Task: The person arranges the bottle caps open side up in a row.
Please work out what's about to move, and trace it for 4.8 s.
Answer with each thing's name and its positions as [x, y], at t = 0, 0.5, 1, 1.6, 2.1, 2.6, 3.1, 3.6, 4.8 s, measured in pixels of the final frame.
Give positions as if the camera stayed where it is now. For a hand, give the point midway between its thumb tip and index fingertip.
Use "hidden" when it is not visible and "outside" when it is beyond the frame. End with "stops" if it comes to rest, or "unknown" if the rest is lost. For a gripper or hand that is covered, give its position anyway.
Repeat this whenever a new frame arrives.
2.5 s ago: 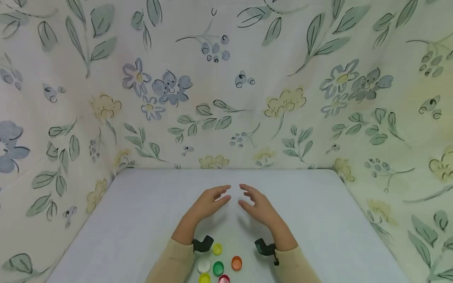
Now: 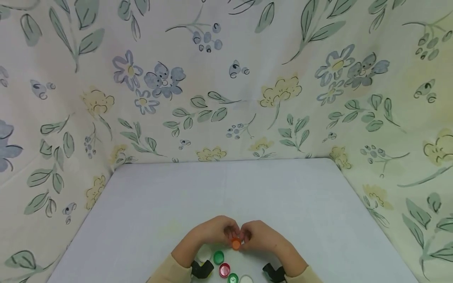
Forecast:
orange bottle cap: [236, 244] [236, 235] [237, 225] [235, 201] [237, 196] [235, 194] stops
left hand: [233, 243] [235, 234] [235, 225] [233, 203] [233, 199] [232, 198] [228, 198] [215, 212] [213, 236]
right hand: [241, 248] [240, 239] [239, 230] [238, 203] [239, 198] [239, 196] [241, 196] [226, 216] [219, 235]

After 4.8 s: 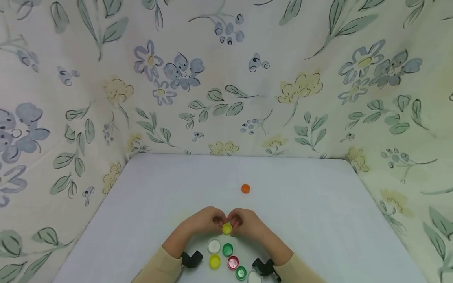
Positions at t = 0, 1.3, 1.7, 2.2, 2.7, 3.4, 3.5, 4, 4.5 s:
small yellow bottle cap: [227, 229] [234, 205] [232, 196] [233, 194] [234, 189] stops
left hand: [223, 230] [232, 206] [229, 198] [229, 198] [230, 196] [220, 201] [217, 204] [212, 223] [211, 238]
right hand: [229, 230] [235, 206] [234, 199] [236, 198] [238, 198] [235, 204] [232, 207] [221, 225] [218, 236]

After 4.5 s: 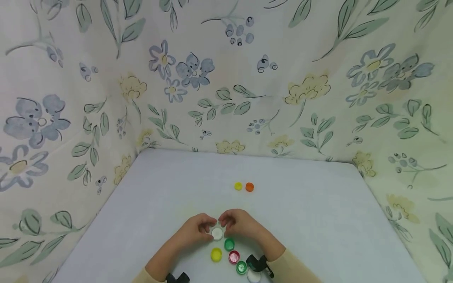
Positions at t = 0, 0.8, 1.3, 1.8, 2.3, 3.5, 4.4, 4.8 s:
white bottle cap: [217, 233] [217, 231] [228, 216] [231, 200] [227, 194] [228, 186] stops
left hand: [215, 232] [215, 233] [224, 217] [228, 201] [224, 196] [222, 190] [222, 208] [228, 233]
right hand: [222, 230] [220, 233] [230, 217] [234, 203] [231, 198] [226, 202] [232, 218] [234, 237]

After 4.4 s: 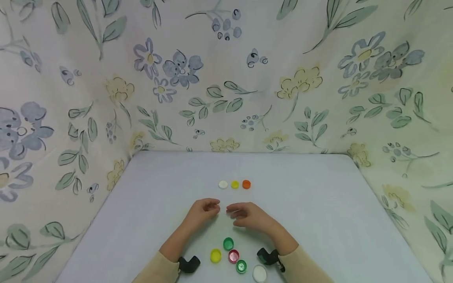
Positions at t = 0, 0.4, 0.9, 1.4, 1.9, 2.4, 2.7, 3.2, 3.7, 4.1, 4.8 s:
green bottle cap: [228, 244] [228, 244] [228, 243] [227, 233] [225, 213] [216, 198] [212, 194] [209, 187] stops
left hand: [219, 208] [226, 233] [224, 242] [224, 232] [223, 213] [214, 201] [209, 196] [205, 190] [206, 191] [204, 194] [210, 230]
right hand: [229, 218] [232, 237] [232, 244] [230, 234] [227, 215] [219, 202] [214, 199] [212, 197] [213, 197] [215, 201] [221, 229]

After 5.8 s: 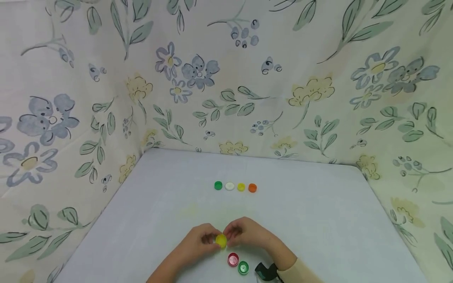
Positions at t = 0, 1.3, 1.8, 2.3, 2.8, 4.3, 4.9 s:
large yellow bottle cap: [221, 241] [269, 199] [268, 191] stops
large white bottle cap: [263, 280] [263, 280] [263, 280] [263, 280] [263, 280] [268, 274] [274, 237]
left hand: [221, 243] [264, 201] [264, 200] [262, 203] [254, 230] [265, 274] [271, 238]
right hand: [225, 242] [271, 201] [271, 197] [272, 201] [274, 234] [274, 279] [277, 242]

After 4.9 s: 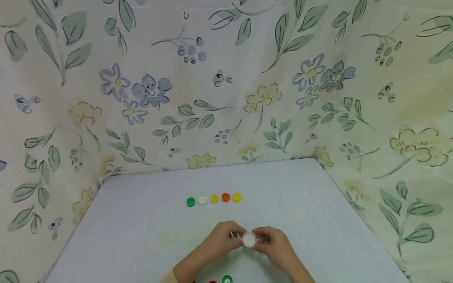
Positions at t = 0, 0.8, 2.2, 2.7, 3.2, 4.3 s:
large white bottle cap: [249, 240] [254, 214] [250, 196] stops
left hand: [245, 242] [250, 216] [252, 212] [230, 222] [219, 256] [221, 279]
right hand: [252, 244] [257, 216] [255, 199] [250, 214] [231, 260] [225, 281]

